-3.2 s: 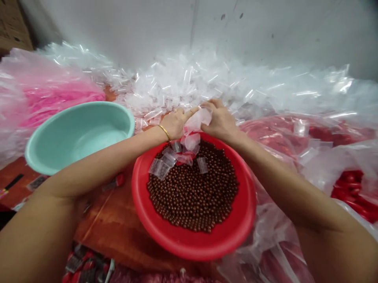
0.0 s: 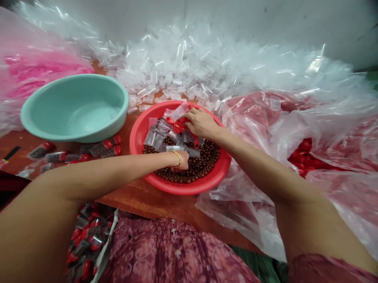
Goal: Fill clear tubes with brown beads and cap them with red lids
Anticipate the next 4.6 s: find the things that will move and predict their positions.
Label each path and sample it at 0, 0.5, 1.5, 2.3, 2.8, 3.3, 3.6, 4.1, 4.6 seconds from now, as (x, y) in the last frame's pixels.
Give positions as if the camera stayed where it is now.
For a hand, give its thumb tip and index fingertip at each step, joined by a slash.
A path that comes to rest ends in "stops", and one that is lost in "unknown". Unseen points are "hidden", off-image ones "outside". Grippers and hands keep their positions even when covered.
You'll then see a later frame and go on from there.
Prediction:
clear tube: (199, 150) (204, 148) (188, 140) (181, 132) (182, 139) (189, 138) (187, 153) (118, 156) hidden
red lid: hidden (206, 106) (197, 129) (191, 129) (187, 133) (199, 135) (193, 152) (128, 152) hidden
left hand: (185, 171)/(183, 171) (203, 157)/(207, 151) (190, 151)/(191, 142) (192, 140)/(190, 135) (188, 148)/(185, 146) (189, 151)/(186, 149) (187, 161)/(187, 158) (134, 161)/(136, 156) (113, 169)/(118, 162)
right hand: (188, 122)/(183, 120) (210, 107)/(203, 109) (199, 131)/(194, 134) (192, 133)/(187, 125) (188, 138)/(180, 130) (198, 121)/(187, 131) (185, 115)/(174, 115) (201, 124)/(195, 123) (202, 125)/(202, 123)

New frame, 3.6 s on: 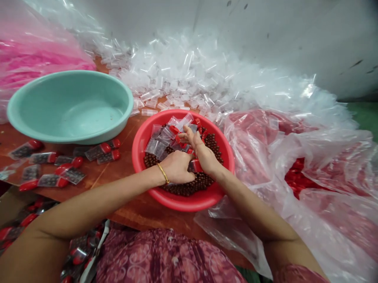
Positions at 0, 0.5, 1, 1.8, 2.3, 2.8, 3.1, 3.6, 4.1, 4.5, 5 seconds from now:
clear tube: (191, 166) (122, 167) hidden hidden hidden hidden hidden hidden hidden hidden hidden
red lid: (198, 166) (133, 163) hidden hidden hidden hidden hidden hidden hidden hidden hidden
clear tube: hidden hidden hidden (188, 172) (199, 164) (202, 152) (195, 146) (197, 141) (198, 145) stops
red lid: hidden (208, 133) (203, 134) (205, 130) (210, 129) (215, 129) (215, 130) (203, 152) (231, 130) (225, 135) hidden
left hand: (191, 174)/(191, 170) (139, 174)/(141, 167) (115, 181)/(119, 172) (184, 170)/(180, 170) (204, 166)/(200, 165) (208, 165)/(207, 154) (200, 155)/(200, 149) (200, 150)/(204, 142) (200, 156)/(203, 148) (203, 160)/(204, 154) (199, 159)/(201, 154)
right hand: (195, 129)/(180, 125) (206, 136)/(199, 134) (205, 137)/(205, 134) (210, 137)/(206, 132) (211, 133)/(208, 133) (215, 133)/(215, 135) (212, 136)/(209, 139) (204, 156)/(204, 157) (214, 135)/(213, 144) (212, 139)/(204, 140) unknown

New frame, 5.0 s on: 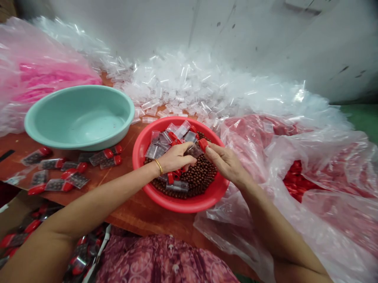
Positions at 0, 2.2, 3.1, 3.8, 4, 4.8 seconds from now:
red lid: hidden hidden (202, 136) (215, 130) stops

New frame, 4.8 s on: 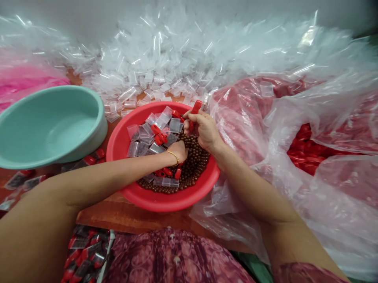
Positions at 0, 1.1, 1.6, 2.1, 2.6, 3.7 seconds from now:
red lid: (196, 110) (184, 119) (186, 123) (193, 126) (187, 124) (177, 130)
left hand: (187, 149)/(184, 149) (180, 144)/(176, 137) (176, 144)/(173, 140) (177, 146)/(177, 137) (173, 150)/(175, 142) (171, 150)/(174, 144)
right hand: (188, 116)/(185, 117) (180, 123)/(184, 127) (180, 128)/(186, 127) (188, 124)/(191, 132) (182, 132)/(184, 130) (179, 137)/(175, 130)

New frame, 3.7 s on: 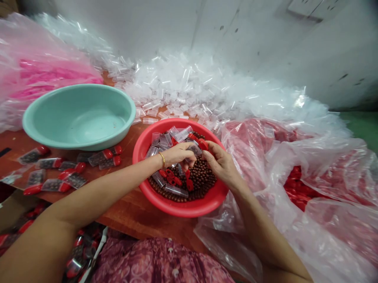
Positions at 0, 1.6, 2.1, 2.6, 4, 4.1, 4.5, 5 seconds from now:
clear tube: (196, 150) (190, 174) (90, 188) hidden hidden hidden hidden hidden
red lid: (203, 145) (195, 175) (103, 183) hidden hidden hidden hidden hidden
clear tube: hidden hidden hidden hidden hidden (196, 160) (200, 159) (198, 147)
red lid: hidden hidden (190, 179) (189, 166) (214, 144) (215, 143) (217, 143) (193, 164)
left hand: (195, 160)/(197, 156) (191, 183)/(190, 181) (95, 196)/(94, 196) (138, 178)/(132, 179) unknown
right hand: (204, 151)/(199, 144) (193, 145)/(182, 139) (191, 176)/(189, 175) (193, 169)/(193, 167) (209, 145)/(212, 147) (211, 144)/(214, 146) (214, 144)/(215, 145) (200, 166)/(198, 168)

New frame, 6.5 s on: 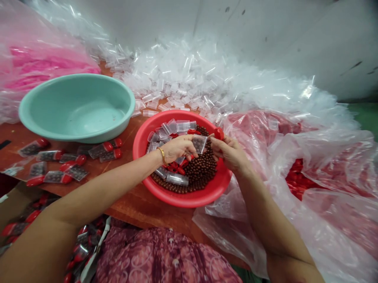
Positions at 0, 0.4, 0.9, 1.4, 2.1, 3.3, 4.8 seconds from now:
clear tube: (198, 144) (199, 144) (199, 148) (196, 148) (199, 160) hidden hidden
red lid: (219, 135) (217, 137) (208, 138) (203, 143) (208, 160) hidden hidden
red lid: hidden hidden hidden hidden hidden (185, 157) (210, 132)
left hand: (196, 150)/(207, 141) (200, 147)/(207, 145) (196, 152)/(207, 147) (201, 158)/(202, 151) (198, 168)/(197, 163) (131, 164)/(131, 160) (203, 152)/(202, 149)
right hand: (208, 139)/(209, 141) (210, 136)/(207, 141) (211, 137)/(204, 139) (207, 145)/(197, 139) (223, 130)/(197, 137) (190, 162)/(190, 160) (210, 141)/(206, 137)

